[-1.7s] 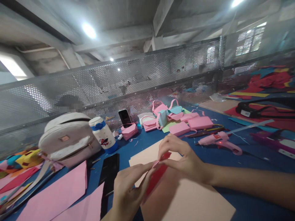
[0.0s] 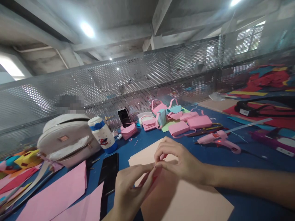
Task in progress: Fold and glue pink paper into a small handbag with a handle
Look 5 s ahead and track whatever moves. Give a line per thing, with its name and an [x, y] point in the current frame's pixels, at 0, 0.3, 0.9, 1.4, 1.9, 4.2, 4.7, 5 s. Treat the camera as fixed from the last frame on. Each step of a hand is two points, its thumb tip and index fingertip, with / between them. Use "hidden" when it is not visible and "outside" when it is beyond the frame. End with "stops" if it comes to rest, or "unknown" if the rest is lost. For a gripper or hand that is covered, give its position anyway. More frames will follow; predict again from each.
unfinished pink paper handbag: [153, 179] [154, 176] [157, 178] [161, 189] [162, 185] [163, 192] stops
pink hot glue gun: [218, 139] [218, 139] [218, 139] [218, 139] [218, 139] [214, 139] [208, 137] [193, 140]
left hand: [155, 168]/[158, 170] [153, 167]/[159, 168] [154, 165]/[156, 165] [149, 161]/[149, 166] [156, 160]/[155, 162] unknown
right hand: [155, 164]/[158, 166] [157, 159]/[159, 163] [158, 157]/[160, 156] [167, 136]/[166, 145] [157, 157]/[164, 160] [217, 146]/[218, 148] [209, 144]/[214, 146] [195, 146]/[197, 154]

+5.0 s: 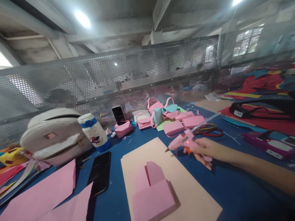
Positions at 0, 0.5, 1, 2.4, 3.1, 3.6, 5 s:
unfinished pink paper handbag: [153, 193] [153, 188] [152, 185] [152, 183] [152, 183] [152, 183] [149, 179]
pink hot glue gun: [186, 142] [176, 129] [177, 137] [176, 144] stops
right hand: [187, 148]/[189, 155] [176, 137]/[176, 144] [178, 147]/[177, 153] [179, 158]/[181, 165] [180, 159]/[184, 169] [179, 158]/[188, 169] [179, 157]/[185, 165]

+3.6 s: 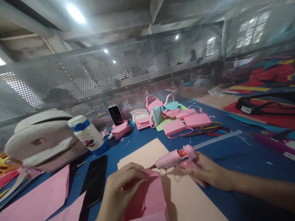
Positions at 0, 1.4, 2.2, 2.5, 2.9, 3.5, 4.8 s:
unfinished pink paper handbag: [149, 198] [145, 194] [140, 194] [142, 195] [143, 196] [141, 193] [137, 183]
pink hot glue gun: [179, 160] [178, 158] [178, 157] [180, 158] [181, 158] [181, 158] [182, 145]
left hand: [147, 176]/[150, 181] [138, 172]/[141, 177] [134, 170]/[138, 175] [139, 169]/[143, 175] [140, 168]/[143, 173] [135, 168]/[140, 172] [130, 160]/[125, 156]
right hand: [181, 169]/[191, 181] [181, 168]/[188, 176] [182, 168]/[182, 176] [182, 169]/[182, 176] [183, 170]/[188, 176] [183, 169]/[184, 177] [184, 153]/[180, 163]

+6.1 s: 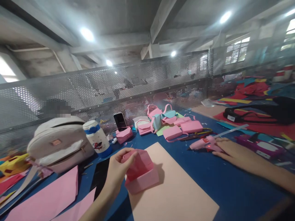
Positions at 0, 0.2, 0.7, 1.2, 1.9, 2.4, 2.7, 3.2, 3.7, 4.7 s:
unfinished pink paper handbag: [142, 172] [142, 171] [140, 171] [144, 176] [147, 180] [148, 180] [148, 180] [148, 183] [147, 181] [146, 181]
left hand: [137, 152]/[136, 153] [137, 153]/[135, 153] [135, 160]/[136, 162] [141, 172]/[144, 174] [144, 171]/[145, 174] [145, 173]/[146, 176] [146, 174]/[147, 177] [148, 176]/[149, 178] [145, 173]/[147, 176] [142, 172]/[145, 175]
right hand: [218, 153]/[216, 149] [220, 168]/[218, 168] [148, 163]/[144, 153] [154, 164]/[152, 166] [152, 172]/[154, 172] [151, 174]/[153, 175] [150, 174]/[153, 175] [150, 176]/[152, 177] [150, 174]/[153, 175] [151, 170]/[153, 173]

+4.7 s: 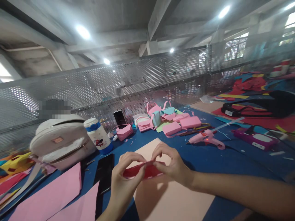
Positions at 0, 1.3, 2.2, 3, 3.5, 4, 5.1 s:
unfinished pink paper handbag: [147, 171] [148, 169] [148, 166] [142, 151] [142, 146] [143, 145] [147, 149]
pink hot glue gun: [205, 138] [205, 138] [205, 138] [205, 138] [206, 137] [191, 123] [172, 150]
left hand: [144, 163]/[146, 166] [144, 162]/[147, 164] [139, 155]/[140, 158] [134, 150]/[136, 150] [135, 147]/[136, 144] [136, 152]/[142, 147] [142, 159]/[150, 154]
right hand: [151, 161]/[153, 164] [151, 160]/[153, 163] [153, 154]/[154, 155] [177, 150]/[175, 147] [216, 144]/[210, 136] [192, 131]/[194, 136] [173, 163]/[172, 166]

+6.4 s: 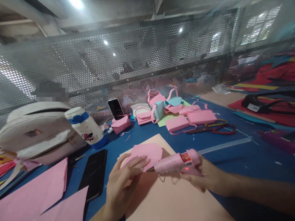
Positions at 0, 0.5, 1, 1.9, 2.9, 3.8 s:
pink hot glue gun: [180, 163] [180, 163] [180, 162] [183, 160] [184, 157] [184, 158]
left hand: [139, 170]/[143, 174] [139, 169]/[143, 173] [139, 169]/[143, 173] [136, 166]/[139, 171] [131, 164]/[135, 169] [130, 164]/[132, 168]
right hand: [179, 177]/[179, 179] [179, 175]/[179, 177] [179, 176]/[179, 178] [182, 172]/[178, 173] [181, 170]/[187, 175] [182, 171]/[179, 173]

